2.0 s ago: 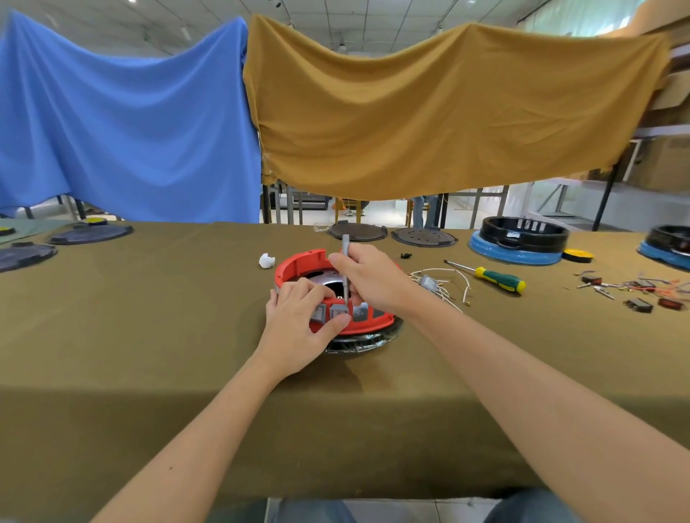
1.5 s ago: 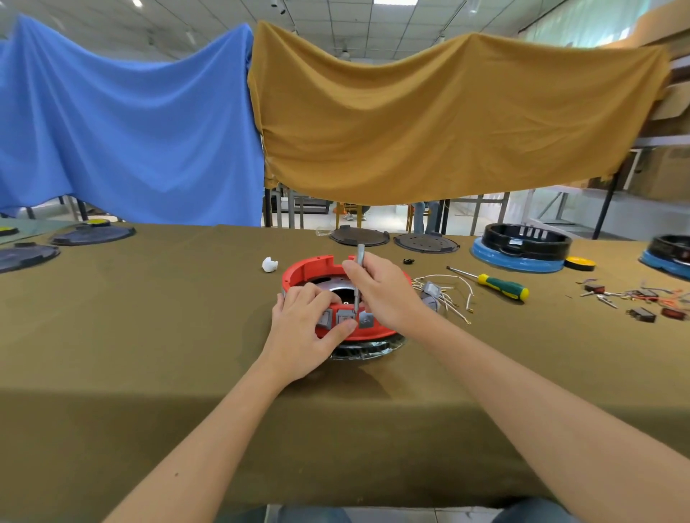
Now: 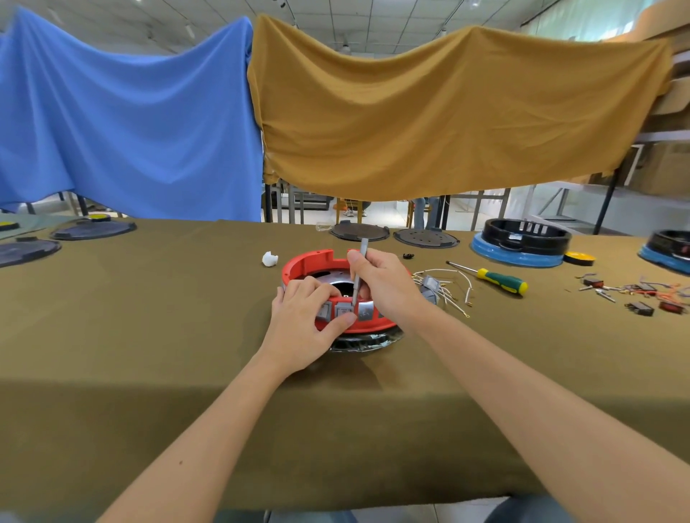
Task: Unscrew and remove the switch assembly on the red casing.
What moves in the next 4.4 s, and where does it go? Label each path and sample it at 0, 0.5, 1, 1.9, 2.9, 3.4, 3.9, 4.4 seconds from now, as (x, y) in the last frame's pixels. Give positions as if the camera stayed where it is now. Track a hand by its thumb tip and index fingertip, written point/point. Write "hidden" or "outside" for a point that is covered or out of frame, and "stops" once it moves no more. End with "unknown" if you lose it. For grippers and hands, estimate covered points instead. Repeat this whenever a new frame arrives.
thin grey metal tool: (359, 272) (362, 272) (359, 272) (353, 273) (358, 265) (339, 274) stops
right hand: (350, 248)/(352, 276) (356, 249)/(355, 276) (353, 246)/(353, 274) (341, 249)/(346, 275) (349, 243)/(347, 271) (325, 260)/(336, 283) (316, 263)/(334, 284) (319, 262)/(334, 284)

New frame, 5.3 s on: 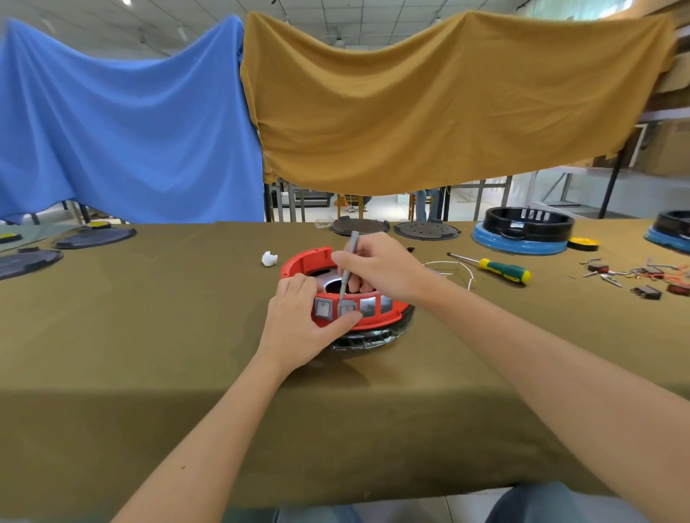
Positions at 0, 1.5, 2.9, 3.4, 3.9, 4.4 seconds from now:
thin grey metal tool: (347, 267) (364, 277) (332, 272) (328, 284) (364, 262) (366, 271)
left hand: (355, 312)/(323, 306) (353, 308)/(341, 295) (358, 310)/(343, 292) (358, 312)/(341, 287) (356, 312)/(343, 295) (356, 314)/(342, 294)
right hand: (334, 251)/(342, 274) (350, 267)/(359, 289) (315, 261)/(336, 282) (313, 273)/(337, 291) (349, 243)/(357, 269) (351, 253)/(357, 276)

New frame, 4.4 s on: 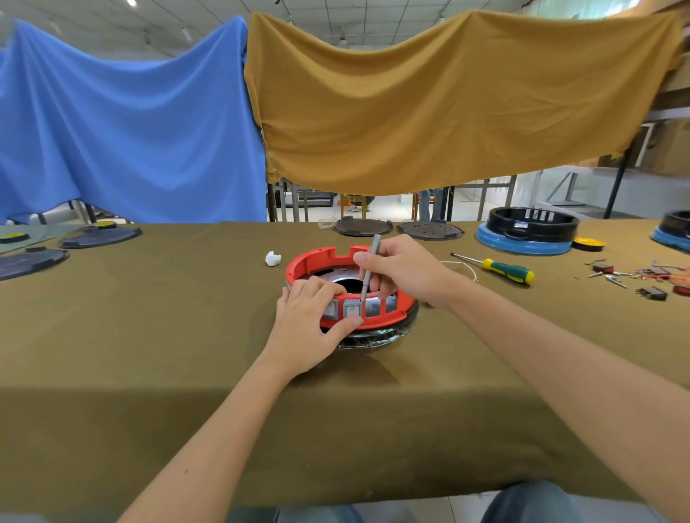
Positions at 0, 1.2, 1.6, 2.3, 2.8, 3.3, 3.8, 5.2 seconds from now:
red round casing: (350, 297) (350, 296) (351, 297) (317, 285) (315, 288) (319, 287) (320, 287) (329, 292)
thin grey metal tool: (369, 271) (366, 272) (366, 273) (374, 283) (406, 270) (470, 269) (477, 270) (366, 261)
grey square switch: (351, 308) (351, 308) (351, 308) (349, 299) (382, 285) (449, 283) (458, 300) (458, 300)
left hand: (359, 314)/(345, 294) (357, 313)/(346, 293) (358, 312)/(345, 293) (347, 311)/(328, 294) (338, 306)/(337, 287) (335, 304)/(334, 290) (338, 302)/(330, 289) (345, 300)/(335, 299)
right hand: (354, 253)/(360, 276) (352, 255)/(359, 279) (353, 251)/(358, 278) (337, 301)/(357, 282) (382, 285)/(396, 282) (447, 271)/(456, 274) (459, 274)/(462, 262) (352, 257)/(358, 268)

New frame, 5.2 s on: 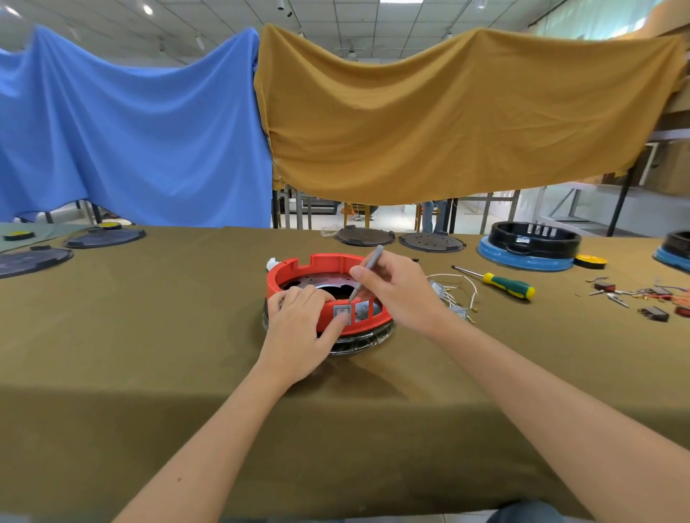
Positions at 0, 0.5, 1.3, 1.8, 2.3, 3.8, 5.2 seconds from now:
thin grey metal tool: (365, 272) (355, 269) (356, 274) (356, 275) (352, 268) (340, 269) (367, 270)
right hand: (353, 267)/(358, 278) (344, 264)/(352, 276) (344, 263)/(352, 281) (344, 264)/(352, 282) (341, 256)/(345, 276) (324, 262)/(336, 278) (354, 259)/(361, 279)

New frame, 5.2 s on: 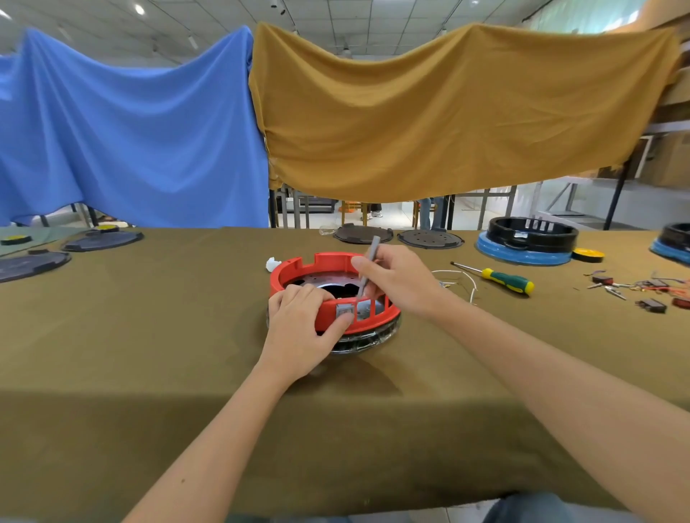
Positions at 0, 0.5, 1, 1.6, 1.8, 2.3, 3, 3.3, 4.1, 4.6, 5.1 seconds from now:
thin grey metal tool: (368, 267) (357, 275) (357, 280) (350, 266) (334, 279) (326, 278) (328, 285) (346, 272) (353, 274) (359, 282) (359, 264)
right hand: (354, 257)/(362, 277) (343, 260)/(350, 282) (346, 266)/(351, 286) (339, 252)/(342, 275) (319, 274)/(330, 287) (308, 269)/(326, 287) (308, 275)/(329, 295) (331, 258)/(341, 283) (339, 256)/(347, 283) (346, 270)/(351, 293) (347, 249)/(348, 274)

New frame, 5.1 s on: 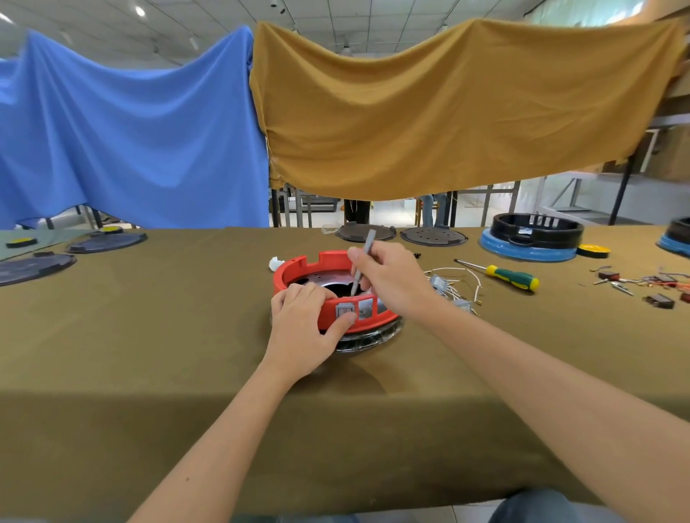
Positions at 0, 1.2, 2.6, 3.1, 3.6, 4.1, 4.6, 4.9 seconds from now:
red round casing: (337, 299) (342, 297) (281, 315) stops
thin grey metal tool: (362, 262) (379, 267) (358, 316) (360, 313) (363, 311) hidden hidden hidden
left hand: (352, 311)/(337, 305) (340, 307)/(343, 302) (351, 279)/(342, 296) (351, 281)/(345, 298) stops
right hand: (350, 247)/(352, 272) (371, 256)/(366, 271) (363, 322)/(361, 320) (352, 321)/(352, 311) (365, 320)/(367, 314) (353, 331)/(355, 303) (363, 318)/(361, 319) (363, 311)/(363, 309)

